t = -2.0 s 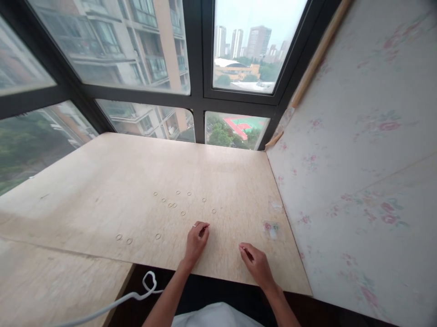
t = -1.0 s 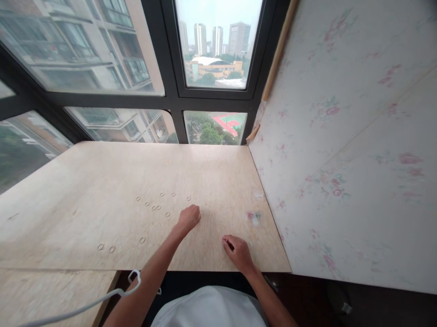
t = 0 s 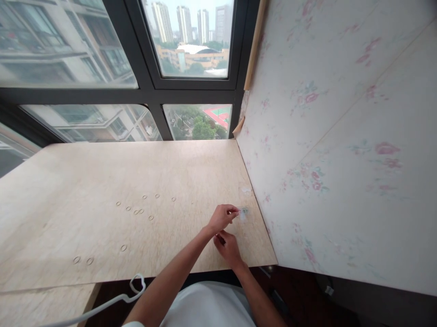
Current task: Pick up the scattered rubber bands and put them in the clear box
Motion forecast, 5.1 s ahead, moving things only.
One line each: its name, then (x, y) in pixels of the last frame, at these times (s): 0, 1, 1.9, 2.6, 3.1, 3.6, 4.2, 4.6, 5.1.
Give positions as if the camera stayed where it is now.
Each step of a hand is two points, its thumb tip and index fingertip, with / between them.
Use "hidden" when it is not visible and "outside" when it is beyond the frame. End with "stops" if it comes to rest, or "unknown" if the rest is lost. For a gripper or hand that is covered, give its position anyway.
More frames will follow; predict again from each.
tan rubber band: (173, 199) (173, 199) hidden hidden (244, 216) hidden hidden hidden hidden
tan rubber band: (157, 195) (157, 195) (157, 195) (157, 195) (157, 195) (157, 195) (157, 195) (173, 198) (195, 202)
left hand: (238, 213)/(240, 214) (186, 221)/(189, 222) (179, 234)/(182, 235) (179, 233)/(182, 233) (179, 233)/(182, 233) (178, 232)/(181, 232) (144, 207)/(146, 202) (156, 197)/(158, 200) (157, 205)/(156, 206)
right hand: (216, 235)/(215, 242) (212, 235)/(211, 236) (176, 203)/(177, 206) (228, 209)/(230, 210) (242, 217)/(243, 215) (226, 235)/(227, 234) (223, 235)/(226, 236) (224, 234)/(227, 236) (225, 232)/(226, 237)

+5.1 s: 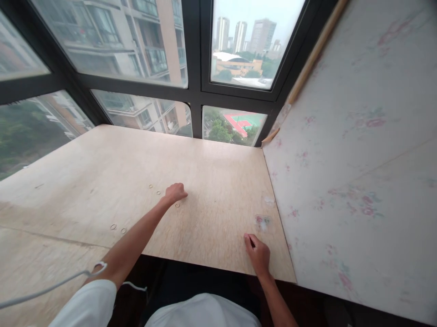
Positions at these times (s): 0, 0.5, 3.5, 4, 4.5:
tan rubber band: (220, 201) (246, 210) hidden hidden hidden
left hand: (185, 195)/(183, 195) (245, 213)/(243, 212) (206, 234)/(212, 231) stops

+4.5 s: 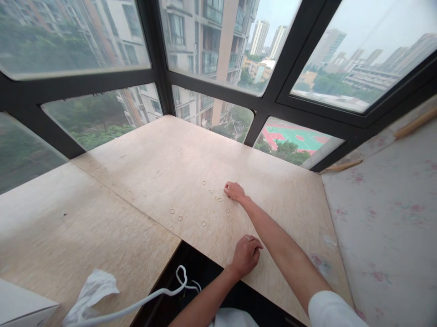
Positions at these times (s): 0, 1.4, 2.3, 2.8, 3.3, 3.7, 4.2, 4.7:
tan rubber band: (225, 189) (323, 256) hidden hidden hidden hidden hidden hidden
tan rubber band: (180, 218) (180, 218) (180, 218) hidden hidden hidden (212, 215) (310, 254)
left hand: (255, 251)/(264, 250) (257, 245)/(263, 247) (255, 244)/(262, 246) (185, 216)/(185, 210) (181, 219)/(179, 222) (181, 222)/(180, 224) (216, 213)/(213, 214) (315, 254)/(311, 251)
right hand: (227, 190)/(225, 190) (328, 258)/(321, 255) (312, 274)/(302, 267) (292, 266)/(284, 264) (291, 265)/(284, 264) (291, 265)/(284, 265) (291, 264)/(283, 266) (295, 265)/(286, 271)

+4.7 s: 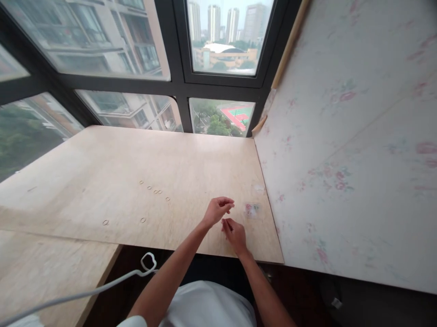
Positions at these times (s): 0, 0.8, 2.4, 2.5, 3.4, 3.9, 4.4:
tan rubber band: (105, 222) (105, 222) hidden hidden (196, 207) (252, 214) (249, 210)
left hand: (233, 205)/(233, 204) (200, 213)/(203, 211) unknown
right hand: (224, 221)/(222, 228) (224, 220)/(221, 224) (123, 222)/(122, 222) (124, 221)/(123, 220) (198, 207)/(199, 204) (251, 215)/(252, 215) (251, 210)/(249, 208)

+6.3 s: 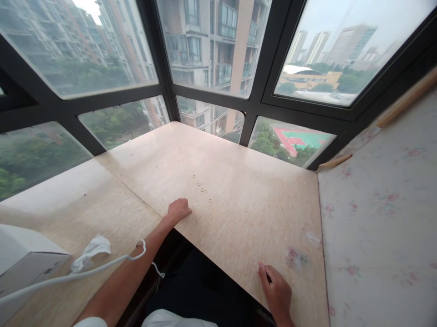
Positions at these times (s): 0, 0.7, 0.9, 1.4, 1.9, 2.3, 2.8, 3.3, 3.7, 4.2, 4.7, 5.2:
tan rubber band: hidden (205, 200) (222, 211) (295, 253) (307, 260) hidden hidden hidden hidden hidden hidden hidden
tan rubber band: (210, 201) (210, 201) (210, 201) (210, 201) (210, 201) (210, 201) (210, 201) (211, 197) (218, 203) (240, 220) (292, 253) hidden
left hand: (188, 210)/(187, 211) (204, 200)/(204, 197) (222, 210)/(221, 211) (292, 254)/(292, 255) (307, 260)/(311, 261) (247, 230)/(251, 228) (225, 230)/(232, 230) (223, 231)/(230, 231) (222, 231)/(230, 231) (224, 229)/(230, 230) stops
right hand: (261, 267)/(261, 278) (261, 264)/(261, 276) (262, 263)/(263, 277) (264, 263)/(261, 273) (263, 267)/(261, 273) (266, 262)/(263, 277) (240, 221)/(239, 219) (213, 198)/(213, 198) (220, 204)/(219, 204) (242, 218)/(244, 219) (294, 254)/(292, 252) (316, 270)/(311, 263)

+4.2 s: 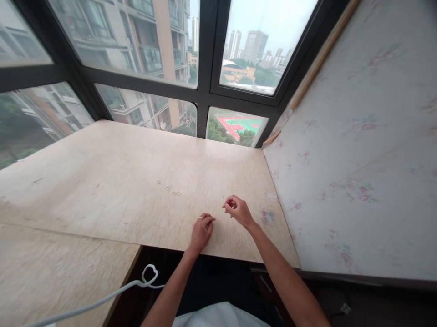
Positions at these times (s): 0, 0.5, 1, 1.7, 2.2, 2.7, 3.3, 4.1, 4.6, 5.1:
tan rubber band: (223, 207) (266, 214) hidden hidden hidden hidden hidden hidden hidden hidden
tan rubber band: (174, 193) (174, 193) (174, 193) (174, 193) hidden hidden (221, 205) (276, 215) hidden hidden
left hand: (210, 222)/(216, 221) (211, 221)/(216, 220) (212, 221)/(216, 220) (192, 206)/(194, 202) (176, 194)/(176, 198) (173, 201)/(172, 203) (223, 203)/(220, 204) (276, 216)/(277, 216) (231, 209)/(231, 210) (202, 218)/(207, 217)
right hand: (225, 205)/(226, 205) (269, 214)/(266, 214) (282, 218)/(278, 215) (262, 234)/(259, 232) (261, 235)/(259, 233) (262, 234)/(259, 232) (263, 233)/(258, 232) (264, 233)/(259, 233) (264, 233)/(258, 232) (229, 213)/(225, 213)

